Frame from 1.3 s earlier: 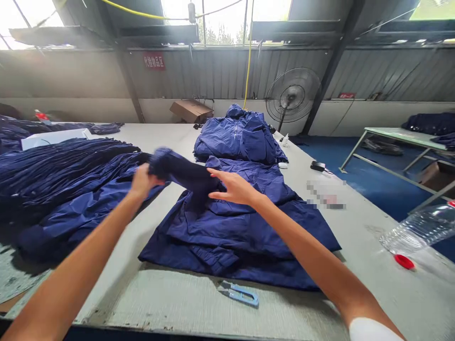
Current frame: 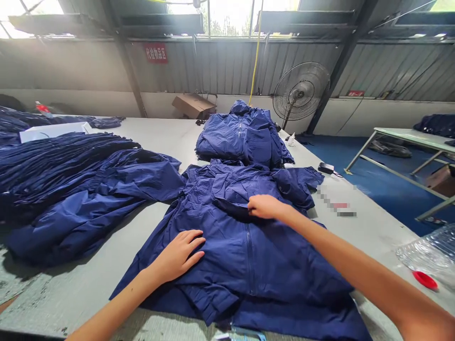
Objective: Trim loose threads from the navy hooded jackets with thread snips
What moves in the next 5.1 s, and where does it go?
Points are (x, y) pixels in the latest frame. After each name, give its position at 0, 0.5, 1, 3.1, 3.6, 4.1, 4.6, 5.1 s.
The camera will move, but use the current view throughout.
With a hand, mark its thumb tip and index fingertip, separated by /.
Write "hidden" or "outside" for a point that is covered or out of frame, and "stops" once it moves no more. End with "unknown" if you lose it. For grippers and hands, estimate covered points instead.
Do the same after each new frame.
navy hooded zip jacket: (245, 232) (243, 224) (243, 224) (240, 220) (241, 217) (241, 216) stops
light blue thread snips: (243, 334) (243, 334) (233, 334) (260, 243) (249, 234) (251, 241) (242, 256) (244, 256)
left hand: (201, 251)/(207, 240) (194, 270)/(205, 253) (186, 293)/(195, 286) (247, 255)/(236, 273) (230, 264)/(227, 241) unknown
right hand: (244, 199)/(244, 192) (243, 190)/(237, 189) outside/(244, 340) (265, 224)/(255, 226) (256, 228)/(250, 228) (257, 238)/(252, 236) (251, 254)/(248, 243) (254, 251)/(250, 246)

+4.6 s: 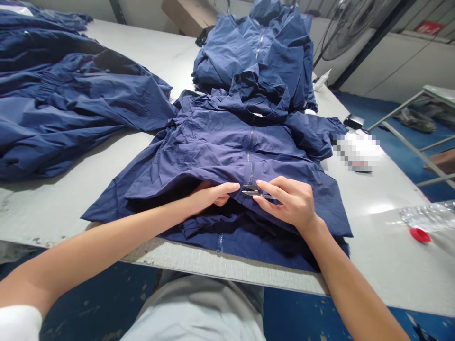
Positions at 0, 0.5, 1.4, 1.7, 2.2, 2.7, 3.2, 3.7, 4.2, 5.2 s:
light blue thread snips: (255, 191) (259, 189) (267, 185) (271, 179) (269, 187) (269, 191) (267, 191) (262, 193) (262, 193) (255, 197)
left hand: (242, 185)/(217, 194) (237, 183)/(219, 195) (236, 183)/(221, 197) (237, 183)/(222, 198) (242, 195)/(235, 213) (240, 192)/(239, 213) (244, 196)/(227, 211) (247, 200)/(227, 211) (245, 202)/(234, 213) (241, 202)/(226, 209)
right hand: (255, 196)/(253, 185) (261, 192)/(255, 188) (265, 187)/(261, 183) (274, 183)/(264, 178) (266, 190)/(260, 188) (262, 194)/(257, 187) (265, 194)/(255, 186) (256, 196)/(252, 186) (256, 196)/(253, 188) (252, 199)/(249, 189)

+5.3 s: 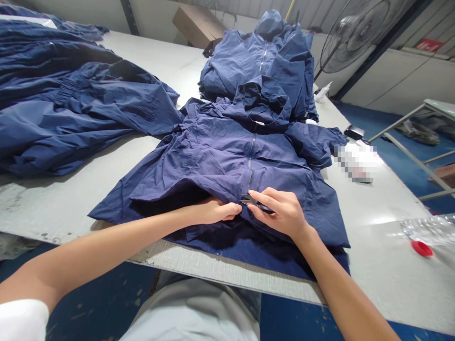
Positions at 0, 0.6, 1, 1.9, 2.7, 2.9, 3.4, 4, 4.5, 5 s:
left hand: (241, 207)/(226, 214) (241, 207)/(224, 217) (241, 208)/(225, 217) (243, 201)/(225, 215) (242, 202)/(225, 215) (242, 202)/(225, 215) (243, 202)/(226, 215) (242, 201)/(225, 214) (239, 197)/(231, 213) (239, 196)/(224, 211)

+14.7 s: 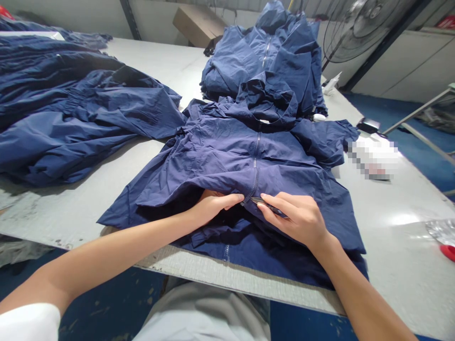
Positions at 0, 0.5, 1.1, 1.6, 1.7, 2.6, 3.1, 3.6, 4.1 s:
light blue thread snips: (265, 203) (265, 203) (270, 202) (264, 202) (264, 202) (264, 203) (275, 197) (271, 209) (272, 215)
left hand: (245, 195)/(224, 207) (245, 195)/(222, 205) (245, 194)/(222, 204) (245, 194)/(221, 205) (245, 194)/(222, 205) (245, 193)/(221, 206) (245, 193)/(223, 209) (241, 184)/(236, 209) (241, 185)/(238, 214)
right hand: (263, 205)/(260, 199) (263, 206)/(262, 199) (266, 203)/(266, 196) (262, 205)/(261, 198) (262, 204)/(260, 198) (263, 205)/(261, 198) (270, 199)/(269, 191) (266, 211)/(257, 196) (263, 211)/(257, 197)

